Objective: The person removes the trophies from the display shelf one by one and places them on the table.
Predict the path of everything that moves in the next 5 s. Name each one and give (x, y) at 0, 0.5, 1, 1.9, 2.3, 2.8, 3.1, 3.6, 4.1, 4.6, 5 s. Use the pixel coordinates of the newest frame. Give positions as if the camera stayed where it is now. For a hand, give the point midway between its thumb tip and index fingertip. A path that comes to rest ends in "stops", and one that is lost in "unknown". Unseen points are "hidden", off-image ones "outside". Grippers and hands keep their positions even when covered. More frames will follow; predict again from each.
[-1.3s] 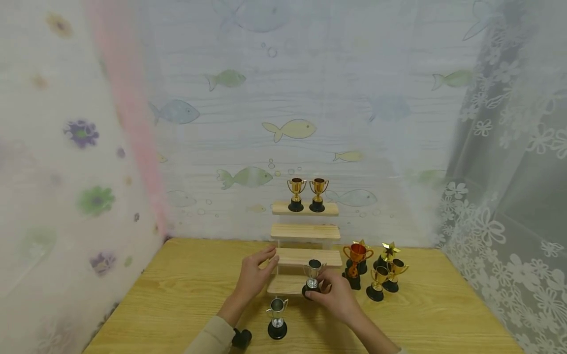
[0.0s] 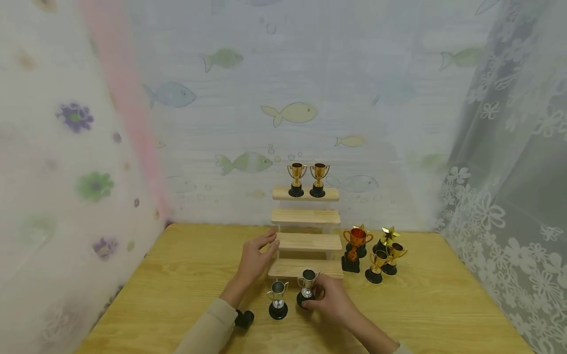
small silver trophy: (307, 288) (307, 295) (306, 299) stops
right hand: (302, 298) (302, 305) (302, 309) (313, 301) (323, 287) (326, 268) (328, 262) (333, 241) (333, 223) (330, 209) (326, 200)

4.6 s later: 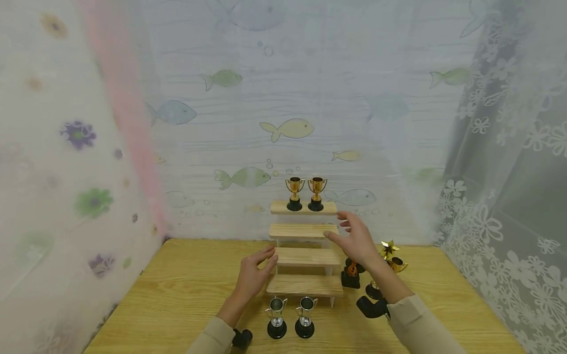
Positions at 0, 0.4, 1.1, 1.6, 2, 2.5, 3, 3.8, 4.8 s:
right hand: (328, 222) (324, 213) (320, 202) (318, 200) (315, 200) (313, 200) (312, 201) (314, 203) (319, 210)

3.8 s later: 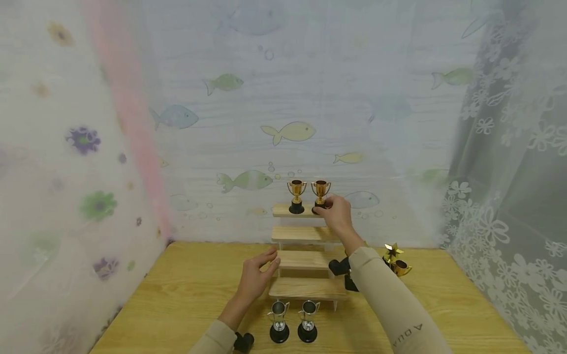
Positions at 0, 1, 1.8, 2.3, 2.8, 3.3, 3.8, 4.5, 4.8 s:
small gold trophy: (320, 197) (325, 203) (326, 208) (327, 212) (326, 216) (327, 223) (326, 231) (326, 244) (328, 249)
right hand: (316, 206) (321, 212) (322, 217) (322, 221) (319, 228) (323, 233) (323, 241) (322, 253) (323, 259)

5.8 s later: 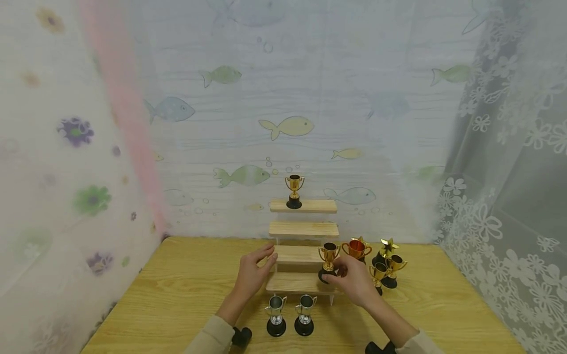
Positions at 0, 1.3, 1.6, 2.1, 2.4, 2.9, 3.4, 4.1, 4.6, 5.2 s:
small gold trophy: (329, 263) (331, 284) (334, 288) (334, 298) (332, 306) (330, 315) stops
right hand: (324, 272) (327, 294) (329, 300) (329, 309) (327, 316) (326, 322) (326, 323) (340, 306) (342, 281) (335, 251)

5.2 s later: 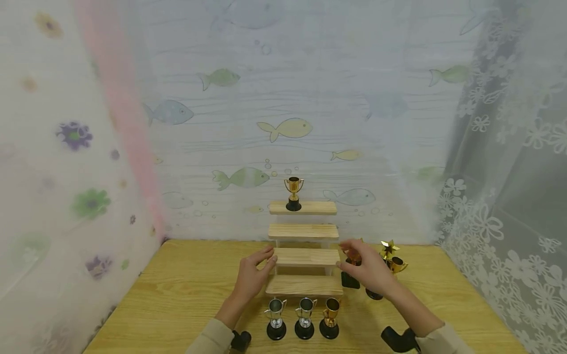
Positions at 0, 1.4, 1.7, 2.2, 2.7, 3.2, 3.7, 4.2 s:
right hand: (335, 253) (309, 210) (304, 206) (299, 202) (295, 201) (292, 202) stops

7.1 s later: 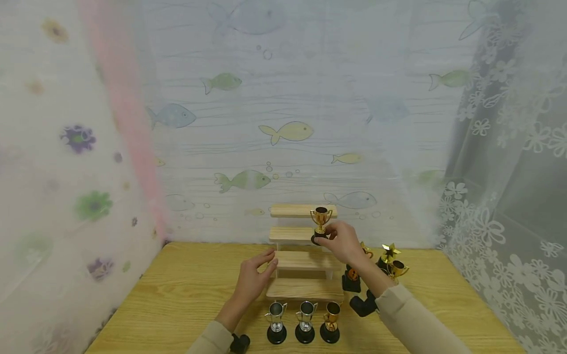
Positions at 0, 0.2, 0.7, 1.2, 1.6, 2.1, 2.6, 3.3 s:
small gold trophy: (321, 225) (322, 231) (326, 242) (332, 255) (341, 263) (347, 279) (359, 291) (362, 307)
right hand: (315, 236) (317, 241) (322, 252) (328, 266) (337, 273) (344, 290) (353, 301) (357, 316)

